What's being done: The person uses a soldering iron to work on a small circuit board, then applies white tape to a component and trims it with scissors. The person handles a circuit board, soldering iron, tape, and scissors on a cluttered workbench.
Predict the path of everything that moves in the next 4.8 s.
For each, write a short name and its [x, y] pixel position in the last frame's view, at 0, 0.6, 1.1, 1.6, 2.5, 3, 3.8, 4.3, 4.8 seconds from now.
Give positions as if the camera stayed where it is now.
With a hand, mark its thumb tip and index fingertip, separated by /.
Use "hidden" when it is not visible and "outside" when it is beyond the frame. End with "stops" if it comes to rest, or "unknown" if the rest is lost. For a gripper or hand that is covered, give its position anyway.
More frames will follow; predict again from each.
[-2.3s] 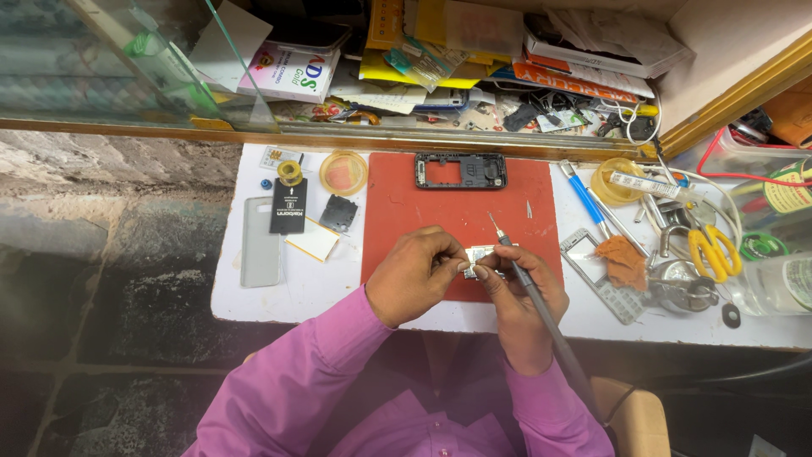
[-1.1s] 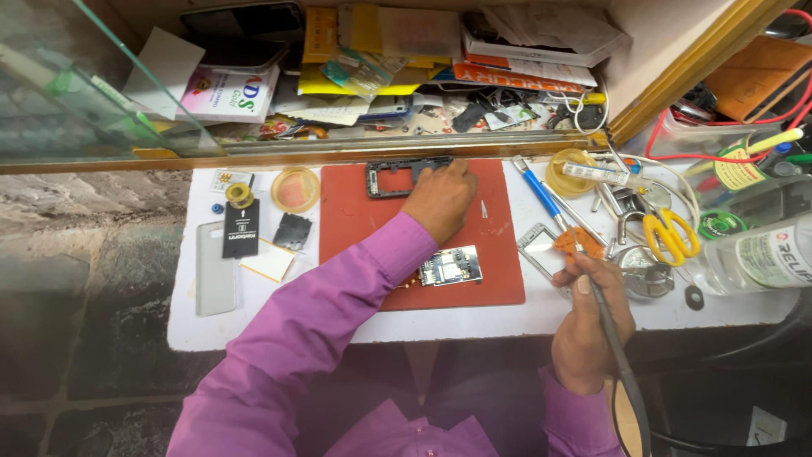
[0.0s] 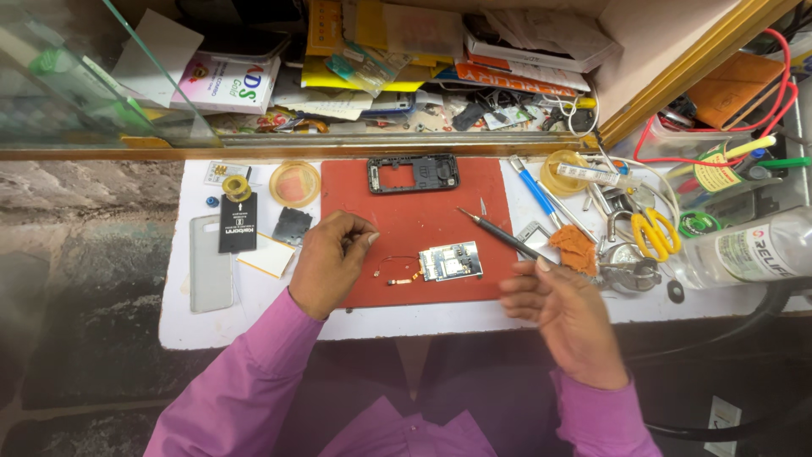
flux syringe tube: [587, 175] [587, 175] [580, 169] [515, 173] [513, 164] hidden hidden hidden hidden
left hand: [373, 234]/[369, 235] [363, 238]/[359, 237] [357, 252]/[354, 252] [351, 260]/[349, 260] [347, 263]/[346, 263] [356, 266]/[353, 263] [349, 265]/[348, 264] stops
right hand: [545, 262]/[519, 263] [484, 200]/[491, 195] [607, 182]/[606, 158] [544, 173]/[543, 161] [543, 165]/[536, 154] [488, 207]/[490, 199] [488, 202]/[490, 198] [492, 189]/[490, 184] [488, 189]/[487, 185]

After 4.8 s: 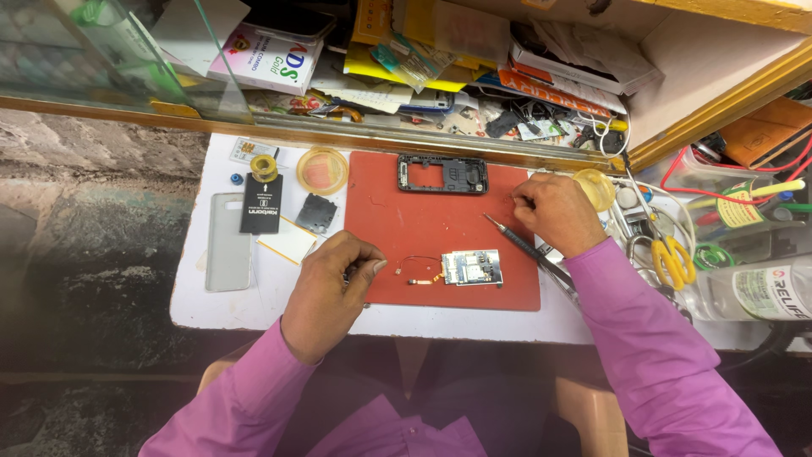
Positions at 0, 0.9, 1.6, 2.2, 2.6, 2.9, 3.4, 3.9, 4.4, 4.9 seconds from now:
small phone circuit board: [472, 268] [456, 264] [455, 264] [468, 267] stops
left hand: [381, 263]/[379, 263] [445, 318]/[447, 310] [440, 321]/[447, 312] [442, 318]/[445, 312] [434, 302]/[432, 301] [411, 284]/[411, 283] [418, 271]/[417, 270] [434, 295]/[431, 294] [425, 271]/[423, 272] [432, 277]/[432, 276]
right hand: [520, 203]/[519, 198] [462, 265]/[460, 256] [461, 264]/[458, 255] [482, 245]/[483, 239] [540, 242]/[545, 246] [554, 287]/[544, 302] [594, 275]/[556, 281] [443, 302]/[445, 285] [597, 284]/[569, 289] [593, 274]/[558, 276]

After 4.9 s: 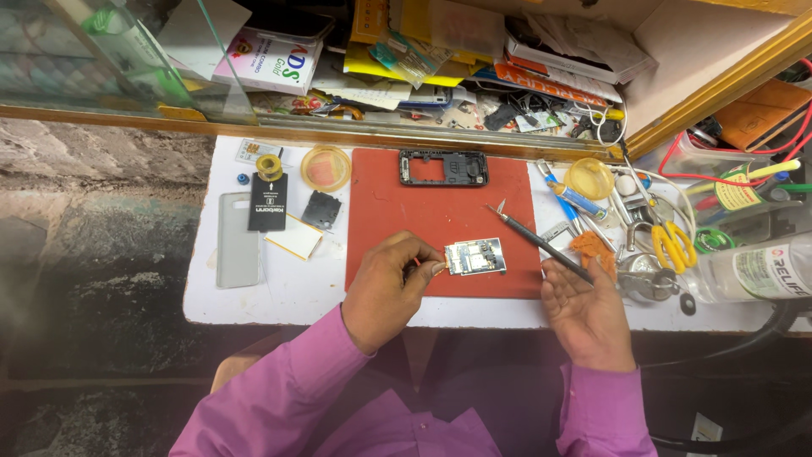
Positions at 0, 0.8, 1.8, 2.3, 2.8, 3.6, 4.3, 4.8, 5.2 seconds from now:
grey soldering iron: [544, 246] [568, 236] [560, 282] [603, 249] [592, 251] [575, 237] [575, 238] [576, 237] [584, 241]
left hand: [438, 264]/[437, 263] [439, 271]/[437, 269] [547, 309]/[554, 294] [491, 182]/[484, 180] [491, 189]/[490, 191] stops
right hand: [596, 259]/[561, 263] [597, 265]/[558, 254] [605, 307]/[585, 277] [605, 258]/[611, 246] [577, 240]/[580, 235] [550, 225]/[552, 217] [552, 225]/[554, 217] [551, 223]/[553, 216] [562, 226]/[563, 222]

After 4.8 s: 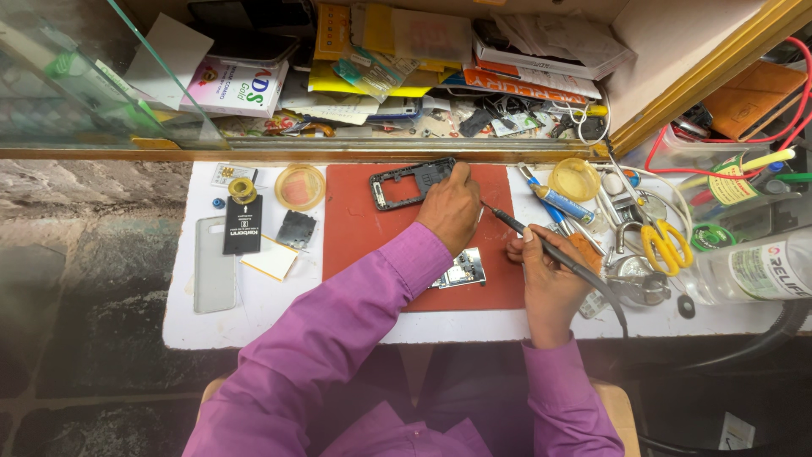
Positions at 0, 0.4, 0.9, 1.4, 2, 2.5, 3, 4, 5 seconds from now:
grey soldering iron: [552, 250] [561, 253] [549, 282] [509, 281] [508, 299] [501, 301] [499, 294] [498, 289] [498, 298]
left hand: [475, 201]/[469, 202] [474, 198]/[469, 198] [478, 228]/[471, 227] [445, 270]/[438, 273] [400, 269]/[393, 268] [408, 276]/[403, 274] [408, 271]/[405, 270] stops
right hand: [529, 235]/[532, 227] [541, 237]/[543, 232] [495, 256]/[522, 239] [469, 273]/[489, 263] [495, 296]/[495, 284] [483, 300]/[487, 286] [483, 290]/[489, 280] [482, 283]/[486, 277] [485, 297]/[489, 288]

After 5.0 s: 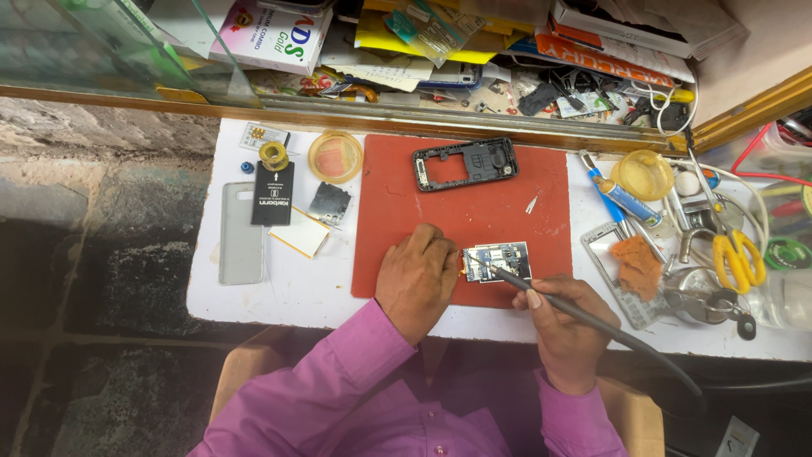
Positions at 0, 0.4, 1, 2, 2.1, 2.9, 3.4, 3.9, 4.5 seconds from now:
left hand: [454, 257]/[451, 253] [455, 256]/[452, 253] [454, 256]/[451, 254] [455, 257]/[453, 255] [455, 257]/[453, 255] [456, 257]/[452, 255] [456, 258]/[453, 256] [456, 257]/[445, 254] [422, 257]/[423, 212]

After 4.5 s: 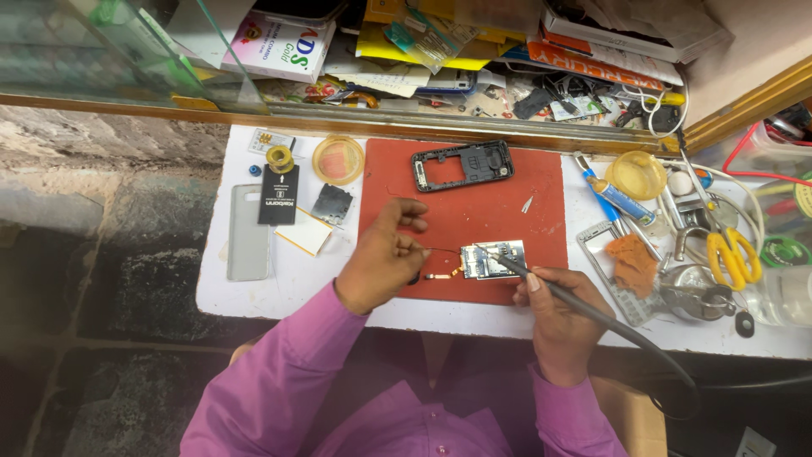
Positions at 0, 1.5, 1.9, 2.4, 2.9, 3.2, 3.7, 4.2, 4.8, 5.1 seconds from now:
grey soldering iron: [553, 288] [489, 257] [502, 259] [489, 260] [510, 256] [502, 257] [504, 255] [503, 255] [581, 264] [563, 277]
small phone circuit board: [494, 259] [482, 259] [479, 260] [485, 265] [484, 263] [479, 264] [477, 263] [478, 264] [493, 258] [493, 258]
small round black speaker with wires: [414, 275] [409, 264] [405, 265] [424, 263] [422, 250] [413, 243] [425, 250] stops
left hand: [422, 254]/[423, 211] [421, 276]/[414, 207] [421, 275]/[397, 261] [434, 275]/[423, 262] [435, 262]/[435, 244] [431, 251]/[429, 238] [447, 250]/[450, 248] [449, 246]/[447, 245] [449, 253]/[446, 251] [448, 255]/[445, 253]
right hand: [533, 278]/[539, 271] [454, 246]/[464, 232] [475, 247]/[477, 235] [456, 257]/[461, 242] [473, 248]/[478, 237] [472, 244]/[471, 233] [468, 244]/[473, 232] [471, 245]/[472, 231] [567, 249]/[556, 231] [549, 273]/[542, 260]

